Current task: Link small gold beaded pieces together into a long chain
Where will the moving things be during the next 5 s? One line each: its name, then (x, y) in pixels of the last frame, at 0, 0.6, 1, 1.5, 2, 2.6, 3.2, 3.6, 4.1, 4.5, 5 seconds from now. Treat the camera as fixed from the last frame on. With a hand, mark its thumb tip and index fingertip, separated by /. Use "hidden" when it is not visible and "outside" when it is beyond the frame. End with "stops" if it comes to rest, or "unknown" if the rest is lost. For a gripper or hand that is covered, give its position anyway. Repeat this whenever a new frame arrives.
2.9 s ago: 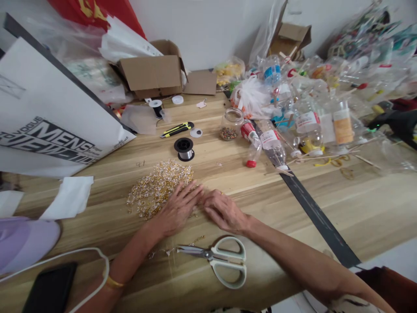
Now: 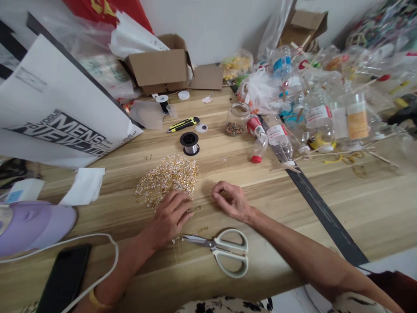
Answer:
gold beaded chain: (198, 209) (198, 209) (195, 217) (201, 217) (199, 217) (206, 203) (204, 211) (201, 219) (200, 216) (197, 213) (197, 213)
left hand: (192, 212)/(195, 205) (189, 218)/(191, 221) (190, 226)/(188, 231) (202, 216)/(200, 219) (198, 217)/(200, 223) (206, 218)/(205, 212) (206, 215)/(204, 220) (205, 221)/(203, 224) (204, 219)/(201, 224) (201, 212)/(200, 218) (202, 212)/(201, 217)
right hand: (215, 195)/(215, 198) (212, 197)/(212, 199) (208, 202)/(210, 205) (209, 201)/(211, 204) (211, 200)/(210, 201) (213, 193)/(213, 196) (213, 197)/(212, 199) (205, 214)/(204, 216) (206, 206)/(206, 208) (209, 202)/(208, 204) (214, 200)/(213, 205)

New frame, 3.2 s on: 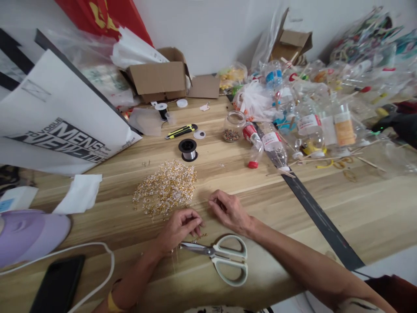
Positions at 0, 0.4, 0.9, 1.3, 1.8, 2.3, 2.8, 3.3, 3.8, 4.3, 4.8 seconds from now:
gold beaded chain: (203, 217) (200, 226) (199, 222) (196, 220) (197, 220) (196, 219) (197, 219) (196, 221) (197, 222) (200, 221) (202, 222)
right hand: (211, 203)/(211, 206) (204, 221)/(203, 223) (205, 213)/(205, 215) (208, 208)/(207, 210) (213, 206)/(211, 211) (215, 200)/(210, 196) (204, 219)/(195, 217) (202, 220)/(191, 216) (200, 220)/(196, 222) (203, 214)/(200, 218) (204, 212)/(202, 216)

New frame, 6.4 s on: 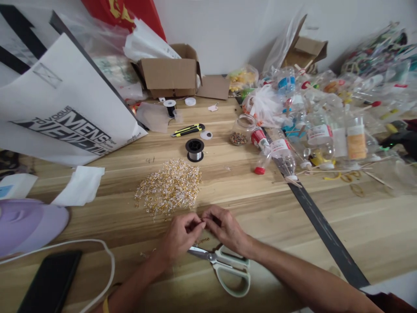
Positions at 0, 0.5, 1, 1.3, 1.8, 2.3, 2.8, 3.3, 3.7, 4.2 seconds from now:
gold beaded chain: (204, 224) (199, 223) (202, 228) (203, 235) (200, 235) (198, 239) (197, 240) (192, 240) stops
left hand: (205, 225)/(202, 232) (199, 214)/(199, 222) (196, 229)/(197, 238) (200, 235)/(203, 242) (198, 230)/(194, 237) (196, 222)/(197, 229) (195, 218)/(197, 225) (194, 202)/(195, 203) (189, 193)/(191, 197) (182, 192)/(183, 198)
right hand: (204, 220)/(205, 226) (205, 220)/(205, 226) (205, 221)/(206, 226) (205, 223)/(204, 228) (201, 228)/(200, 234) (202, 225)/(201, 230) (201, 222)/(201, 225) stops

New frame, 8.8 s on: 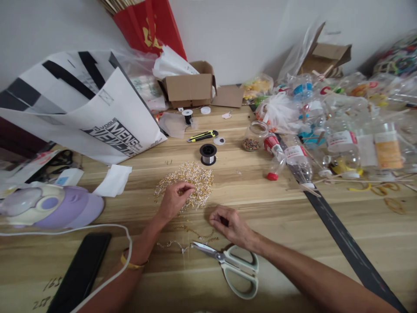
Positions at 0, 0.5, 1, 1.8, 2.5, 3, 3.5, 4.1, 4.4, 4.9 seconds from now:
gold beaded chain: (201, 237) (202, 235) (202, 236) (211, 224) (214, 222) (216, 223) (216, 222) (206, 231) (201, 233) (200, 234)
left hand: (193, 189)/(196, 189) (196, 198)/(199, 199) (196, 201)/(198, 204) (214, 229)/(211, 231) (212, 223)/(215, 227) (215, 225)/(218, 225) (213, 223)/(217, 223) (208, 219)/(209, 221) (188, 200)/(189, 202) (190, 203)/(191, 204)
right hand: (211, 221)/(213, 225) (213, 219)/(213, 222) (213, 214)/(215, 218) (214, 210)/(217, 213) (216, 209)/(218, 212) (217, 208)/(219, 212) (218, 208)/(219, 212) (214, 214)/(216, 218) (213, 215)/(216, 219) (212, 220)/(213, 222)

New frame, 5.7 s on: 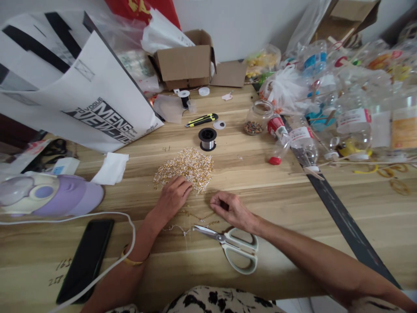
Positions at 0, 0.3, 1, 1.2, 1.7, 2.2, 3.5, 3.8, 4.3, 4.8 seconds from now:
left hand: (192, 188)/(193, 188) (193, 187)/(193, 189) (194, 186)/(195, 187) (193, 185)/(195, 187) (189, 182)/(191, 183) (189, 190)/(191, 193) (209, 202)/(208, 204) stops

